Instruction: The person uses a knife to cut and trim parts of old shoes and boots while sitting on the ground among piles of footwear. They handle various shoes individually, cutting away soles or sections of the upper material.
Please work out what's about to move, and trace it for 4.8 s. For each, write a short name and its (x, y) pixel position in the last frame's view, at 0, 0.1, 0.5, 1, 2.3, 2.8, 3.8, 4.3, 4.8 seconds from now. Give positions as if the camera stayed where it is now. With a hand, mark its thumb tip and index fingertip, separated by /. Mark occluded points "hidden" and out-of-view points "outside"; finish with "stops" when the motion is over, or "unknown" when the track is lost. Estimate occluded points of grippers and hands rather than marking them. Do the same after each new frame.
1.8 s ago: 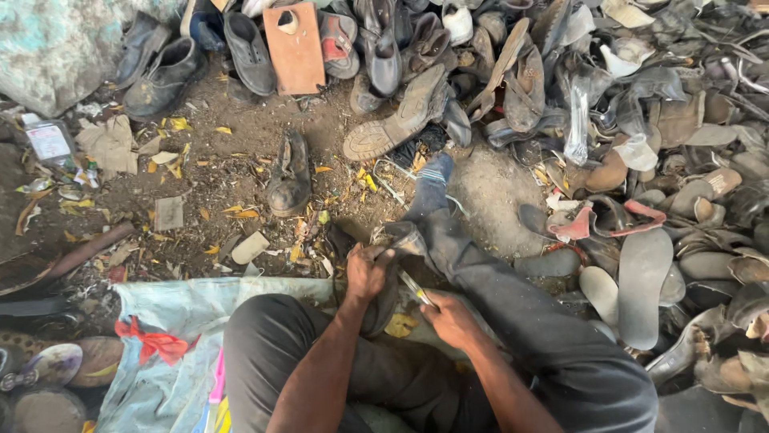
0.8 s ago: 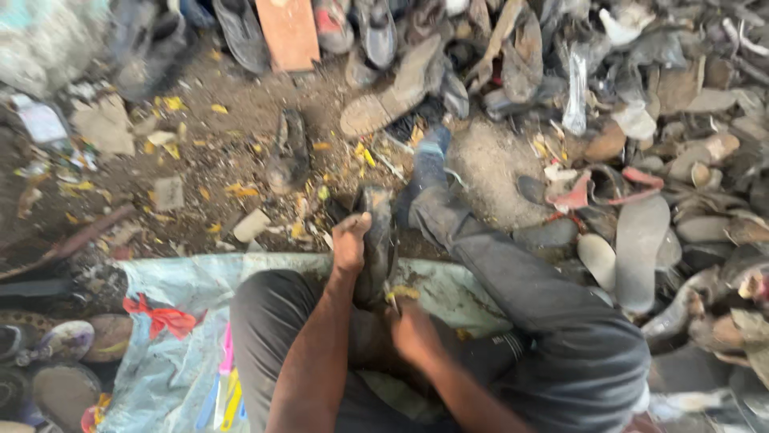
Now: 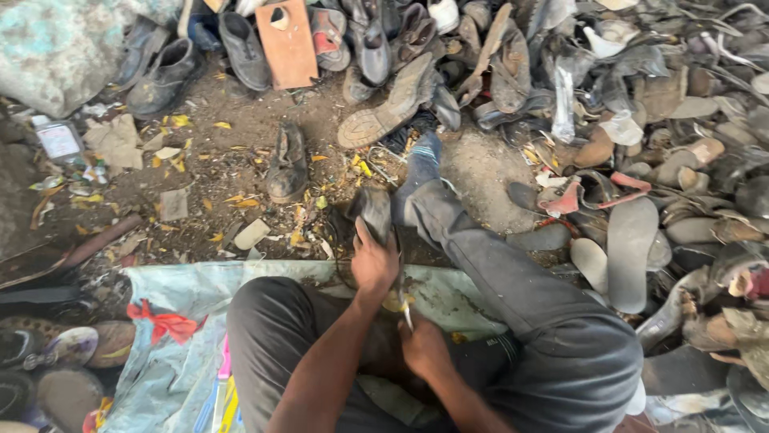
knife with yellow band: (406, 310) (410, 306) (404, 319) (385, 314) (379, 227) (374, 231) (384, 271) (382, 282) (382, 299)
worn dark lace-up shoe: (375, 232) (375, 226) (381, 234) (377, 241) (361, 221) (353, 225) (353, 235) stops
left hand: (393, 239)/(355, 217) (395, 233)/(356, 212) (391, 231)/(358, 212) (352, 232)/(352, 231) (347, 237)/(343, 237) (341, 241)/(341, 241) (338, 240)/(334, 240) (338, 244)/(333, 239) (310, 237)/(301, 231)
right hand: (402, 323)/(406, 314) (404, 313)/(406, 305) (403, 336)/(405, 327) (379, 331)/(390, 316) (382, 241)/(382, 225) (384, 259)/(377, 233) (390, 283)/(387, 266) (392, 297)/(384, 279) (394, 320)/(387, 298)

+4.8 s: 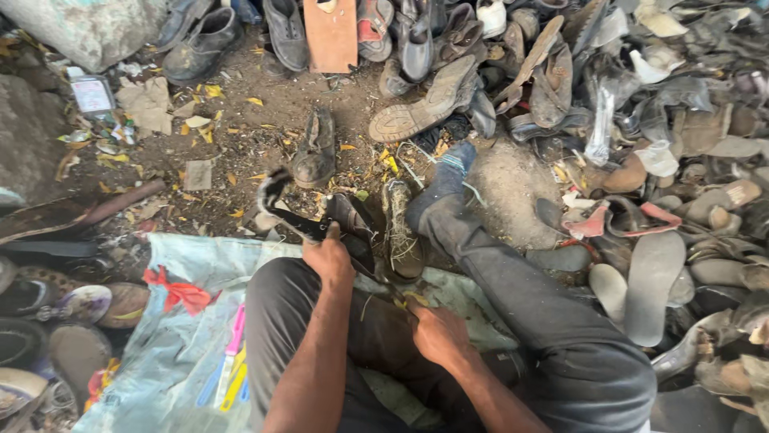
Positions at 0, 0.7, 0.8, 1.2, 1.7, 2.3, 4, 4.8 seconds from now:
knife with yellow band: (402, 300) (427, 294) (423, 288) (416, 284) (432, 280) (412, 280) (407, 244) (534, 265)
worn dark lace-up shoe: (380, 236) (391, 228) (389, 222) (393, 211) (395, 224) (394, 215) (400, 194) (400, 193)
left hand: (336, 229)/(327, 222) (380, 234)/(365, 213) (385, 236)/(368, 214) (398, 252)/(379, 222) (395, 247)/(379, 227) (388, 250)/(384, 229) (413, 202)/(394, 178) (405, 217)/(380, 216)
right hand: (413, 322)/(407, 299) (429, 313)/(430, 296) (426, 306)/(425, 290) (422, 300)/(422, 282) (430, 292)/(435, 275) (416, 295)/(411, 284) (405, 247)/(405, 229) (512, 290)/(515, 279)

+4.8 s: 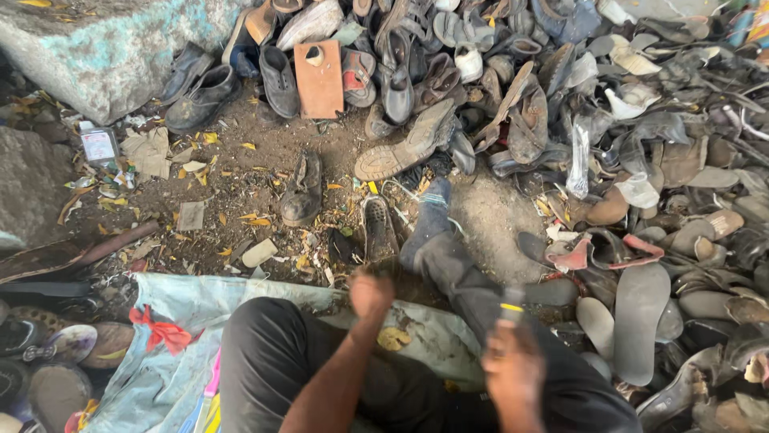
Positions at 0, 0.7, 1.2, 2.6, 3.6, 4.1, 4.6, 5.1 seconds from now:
knife with yellow band: (511, 310) (432, 297) (398, 311) (411, 306) (416, 299) (415, 312) (395, 320) (377, 302)
worn dark lace-up shoe: (380, 238) (316, 251) hidden hidden hidden hidden hidden hidden
dusty brown leather shoe: (386, 159) (386, 159) (386, 159) (343, 250) (361, 267) (366, 277) stops
left hand: (385, 262)/(360, 261) (295, 280)/(287, 253) (210, 269)/(213, 255) (374, 274)/(367, 269) (376, 291)/(365, 270) (352, 293)/(354, 280) (359, 298)/(357, 296) (358, 307)/(357, 304)
right hand: (490, 336)/(492, 325) (431, 320)/(439, 302) (404, 333)/(408, 315) (412, 328)/(417, 312) (414, 328)/(422, 308) (413, 333)/(422, 312) (403, 343)/(405, 317) (383, 314)/(382, 298)

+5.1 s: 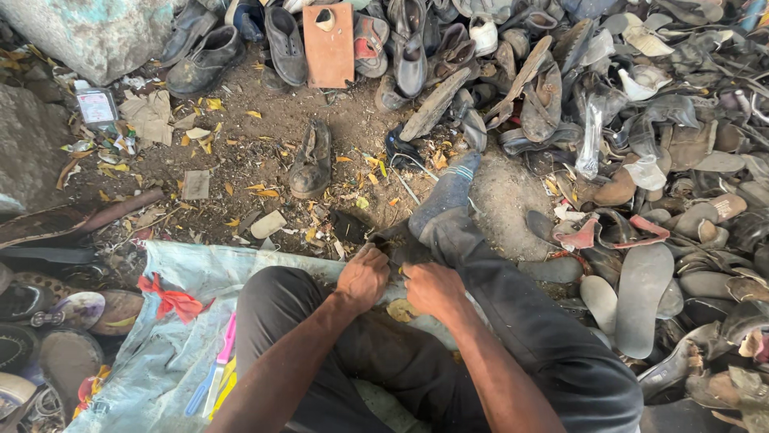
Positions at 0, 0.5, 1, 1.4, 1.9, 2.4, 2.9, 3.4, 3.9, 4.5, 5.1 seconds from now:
knife with yellow band: (402, 274) (398, 277) (406, 300) (403, 300) (400, 307) (383, 314) (381, 298) (380, 303) (382, 311) (442, 313) (431, 293)
dusty brown leather shoe: (394, 249) (391, 251) (395, 262) (395, 260) (391, 257) (388, 257) (393, 254) (400, 254) (404, 258) (407, 239) (400, 235)
left hand: (382, 279)/(381, 275) (383, 281)/(382, 279) (383, 282)/(384, 277) (381, 274)/(382, 268) (384, 273)/(382, 264) (383, 269)/(381, 262) (389, 267)/(385, 257) (392, 264)/(389, 261) (376, 280)/(386, 266) (413, 285)/(416, 281) (425, 276)/(422, 269)
right hand: (409, 286)/(407, 270) (413, 311)/(410, 282) (421, 333)/(418, 292) (412, 336)/(415, 296) (400, 318)/(396, 313) (378, 324)/(377, 325) (373, 315)/(372, 314) (361, 319)/(365, 315) (373, 329)/(371, 323) (442, 326)/(441, 312) (427, 309)/(431, 291)

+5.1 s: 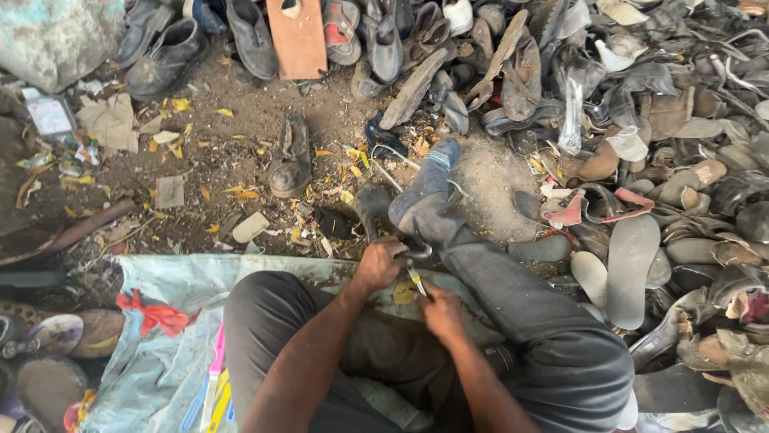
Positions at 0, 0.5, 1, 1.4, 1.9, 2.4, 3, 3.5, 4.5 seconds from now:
knife with yellow band: (417, 280) (409, 291) (395, 287) (401, 285) (424, 283) (411, 283) (411, 278) (397, 278) (397, 309)
dusty brown leather shoe: (381, 225) (384, 222) (384, 221) (391, 222) (371, 245) (370, 251) (374, 245) (373, 242) (375, 234)
left hand: (410, 263)/(406, 257) (410, 251)/(406, 243) (400, 231)/(399, 227) (391, 243)/(401, 229) (402, 257)/(397, 253) (407, 249)/(403, 240) (396, 233)/(388, 239) (391, 229)/(387, 233) (394, 243)/(377, 218)
right hand: (414, 296)/(416, 278) (404, 304)/(405, 291) (387, 297)/(386, 294) (392, 298)/(395, 288) (415, 304)/(412, 299) (410, 304)/(410, 288) (406, 294)/(408, 286) (397, 296)/(396, 284) (391, 319)/(400, 298)

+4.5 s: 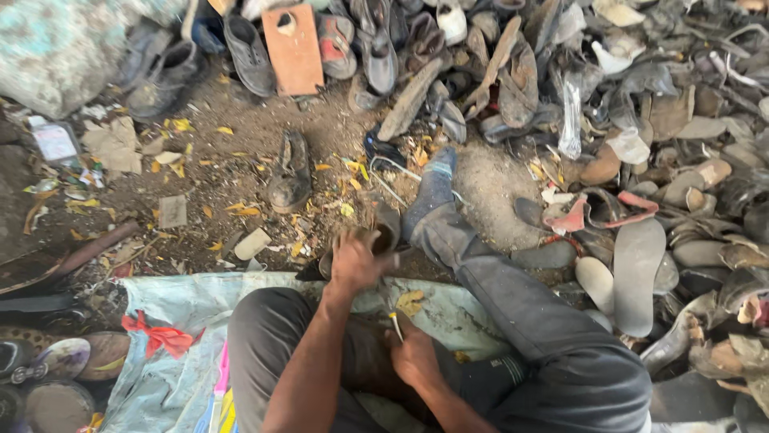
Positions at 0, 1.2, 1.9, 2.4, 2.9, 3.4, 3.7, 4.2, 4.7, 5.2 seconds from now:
knife with yellow band: (394, 319) (400, 270) (391, 324) (401, 322) (398, 315) (396, 301) (405, 278) (383, 236) (383, 244) (384, 250)
dusty brown leather shoe: (370, 244) (372, 241) (373, 254) (391, 259) (395, 263) (391, 260) (365, 255) (370, 257) stops
left hand: (389, 252)/(372, 228) (390, 253)/(379, 251) (380, 244)/(374, 247) (383, 243)/(375, 248) (379, 245)/(379, 240) (365, 244)/(368, 242) (345, 246)/(334, 249) (363, 248)/(355, 251) (362, 248)/(353, 257) (361, 251)/(351, 258)
right hand: (389, 329)/(397, 308) (400, 283)/(401, 271) (394, 340)/(392, 340) (395, 338)/(390, 339) (387, 321)/(386, 322) (385, 312)/(384, 312) (403, 297)/(411, 277) (392, 253)/(390, 233) (390, 261)/(387, 251) (397, 274)/(389, 251)

